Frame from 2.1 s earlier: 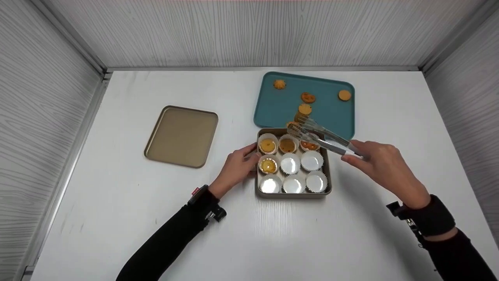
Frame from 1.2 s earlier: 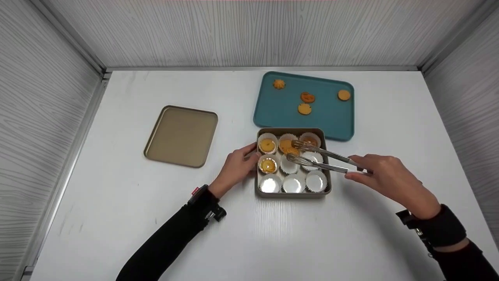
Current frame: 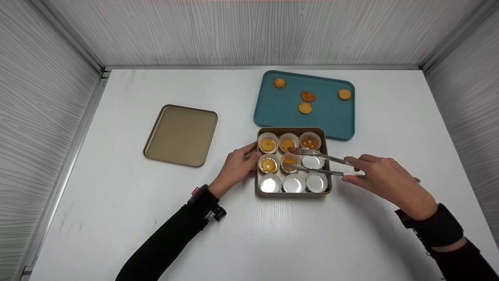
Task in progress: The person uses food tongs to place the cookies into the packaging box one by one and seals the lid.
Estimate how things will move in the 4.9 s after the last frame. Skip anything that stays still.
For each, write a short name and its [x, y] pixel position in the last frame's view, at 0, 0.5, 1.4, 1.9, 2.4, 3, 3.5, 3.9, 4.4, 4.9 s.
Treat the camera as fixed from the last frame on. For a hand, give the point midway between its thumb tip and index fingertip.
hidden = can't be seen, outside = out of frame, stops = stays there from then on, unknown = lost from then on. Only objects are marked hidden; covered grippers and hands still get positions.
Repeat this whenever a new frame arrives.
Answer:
metal food tongs: [334, 166] [335, 153] [336, 122] [325, 107] [316, 98] [309, 94] [307, 97] [306, 94] [305, 96] [310, 97]
right hand: [341, 169] [343, 160] [341, 127] [330, 112] [319, 105] [313, 101] [309, 104] [306, 101] [306, 104] [311, 106]

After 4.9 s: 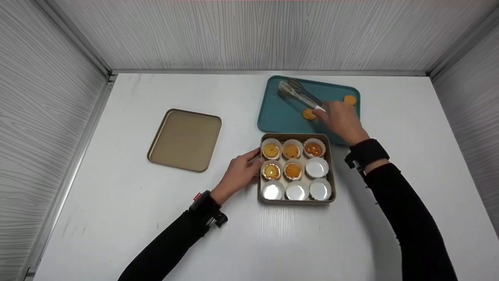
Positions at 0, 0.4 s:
metal food tongs: [314, 103] [323, 109]
right hand: [315, 112] [324, 119]

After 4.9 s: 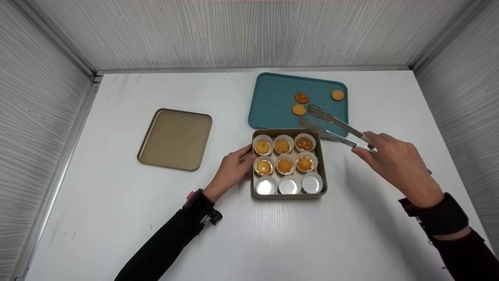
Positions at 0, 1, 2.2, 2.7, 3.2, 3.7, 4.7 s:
metal food tongs: [345, 134] [341, 113] [328, 110] [328, 110] [332, 111] [336, 120] [333, 148]
brown pretzel-shaped cookie: [302, 98] [302, 98] [302, 97] [304, 97] [307, 98] [308, 105] [297, 131]
right hand: [356, 141] [346, 122] [331, 117] [333, 120] [337, 123] [342, 126] [340, 155]

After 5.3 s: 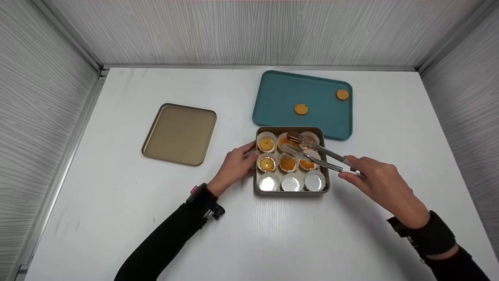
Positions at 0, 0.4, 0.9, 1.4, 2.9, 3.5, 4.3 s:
metal food tongs: [331, 160] [323, 170] [314, 180] [310, 184] [343, 125] [337, 124] [334, 122]
brown pretzel-shaped cookie: [291, 145] [281, 159] [273, 171] [269, 180] stops
right hand: [339, 166] [332, 174] [324, 184] [319, 185] [347, 134] [341, 129] [338, 131]

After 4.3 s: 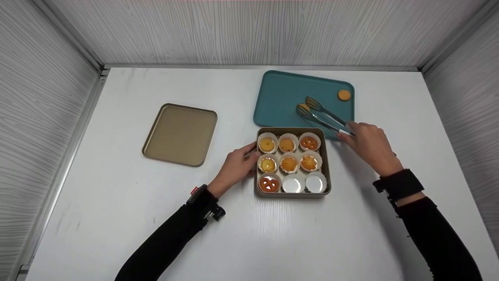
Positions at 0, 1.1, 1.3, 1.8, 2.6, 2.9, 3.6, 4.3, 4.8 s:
metal food tongs: [336, 123] [345, 129] [345, 130] [343, 128] [351, 135] [350, 145] [346, 174] [343, 182] [339, 182]
round cookie with dark specks: [304, 108] [317, 114] [317, 115] [316, 114] [316, 118] [312, 126] [301, 162] [295, 180] [292, 184]
right hand: [340, 132] [350, 134] [349, 138] [347, 136] [358, 143] [358, 151] [354, 178] [352, 184] [346, 183]

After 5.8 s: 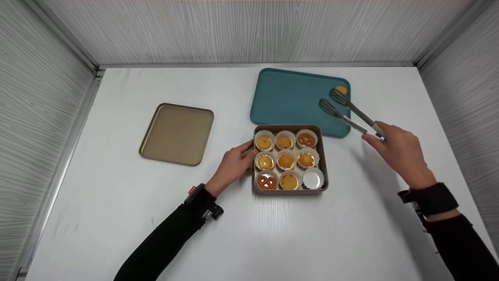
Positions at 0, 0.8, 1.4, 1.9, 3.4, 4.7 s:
metal food tongs: [361, 122] [366, 110] [368, 107] [368, 105] [370, 101] [377, 139]
plain round cookie: [341, 91] [341, 91] [341, 90] [343, 88] [340, 85] [327, 119]
right hand: [365, 128] [370, 113] [371, 111] [370, 112] [374, 109] [380, 150]

